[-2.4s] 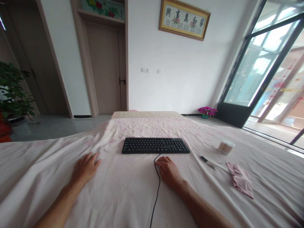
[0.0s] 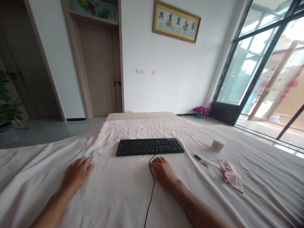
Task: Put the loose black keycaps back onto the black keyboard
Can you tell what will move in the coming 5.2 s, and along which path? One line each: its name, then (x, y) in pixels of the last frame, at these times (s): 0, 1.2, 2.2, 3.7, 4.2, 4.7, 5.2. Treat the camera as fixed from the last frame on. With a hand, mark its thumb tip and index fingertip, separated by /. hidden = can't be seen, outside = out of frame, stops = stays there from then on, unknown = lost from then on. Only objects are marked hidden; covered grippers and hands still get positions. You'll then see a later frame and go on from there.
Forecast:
right hand: (158, 169)/(149, 166) (158, 169)/(149, 166) (178, 152)/(184, 146) (178, 146)/(179, 140) (178, 146)/(179, 140) (177, 147)/(179, 139) (175, 143)/(177, 139)

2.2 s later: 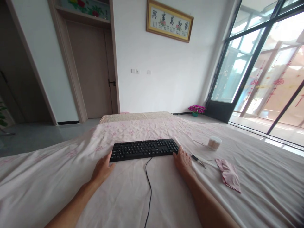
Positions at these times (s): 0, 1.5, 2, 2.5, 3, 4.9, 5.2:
black wired keyboard: (144, 149) (145, 145) (145, 146) (145, 145) (140, 149) (140, 146) (140, 143)
right hand: (175, 153)/(181, 147) (175, 147)/(176, 140) (174, 147)/(175, 140) (174, 148)/(176, 140) (172, 144)/(174, 140) (182, 134)/(171, 135) (177, 137)/(171, 138)

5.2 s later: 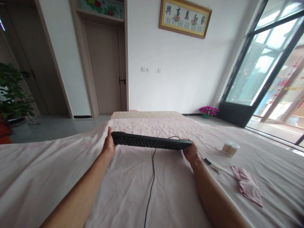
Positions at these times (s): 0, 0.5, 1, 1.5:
left hand: (109, 127)/(118, 132) (114, 119)/(127, 128) (117, 123)/(134, 131) (117, 125)/(134, 133)
right hand: (189, 138)/(182, 139) (179, 130)/(173, 126) (168, 133)/(164, 128) (165, 141)/(159, 141)

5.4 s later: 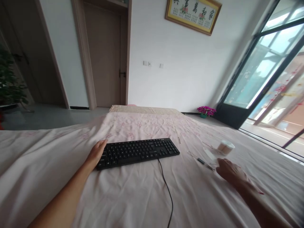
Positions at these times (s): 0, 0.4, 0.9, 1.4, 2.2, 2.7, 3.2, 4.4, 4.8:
white cleaning brush with teal head: (215, 161) (183, 145) (150, 135) (149, 135) (124, 139) (138, 137) (145, 136) (123, 149) (131, 144)
right hand: (219, 167)/(216, 166) (186, 138)/(182, 138) (150, 132)/(148, 136) (150, 132)/(148, 136) (123, 138)/(124, 143) (137, 135)/(139, 139) (144, 137)/(146, 140) (121, 148)/(123, 152) (129, 143)/(131, 147)

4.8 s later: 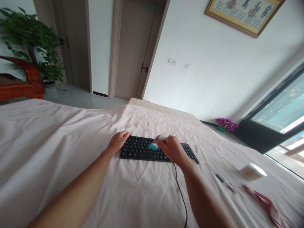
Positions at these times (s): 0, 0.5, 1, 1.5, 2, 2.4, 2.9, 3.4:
white cleaning brush with teal head: (158, 142) (163, 144) (136, 136) (134, 133) (132, 141) (167, 142) (180, 148) (187, 151)
right hand: (156, 140)/(156, 145) (162, 140)/(164, 146) (138, 133)/(136, 138) (136, 128)/(134, 134) (131, 139)/(131, 143) (165, 140)/(168, 145) (179, 145)/(182, 150) (185, 149)/(187, 153)

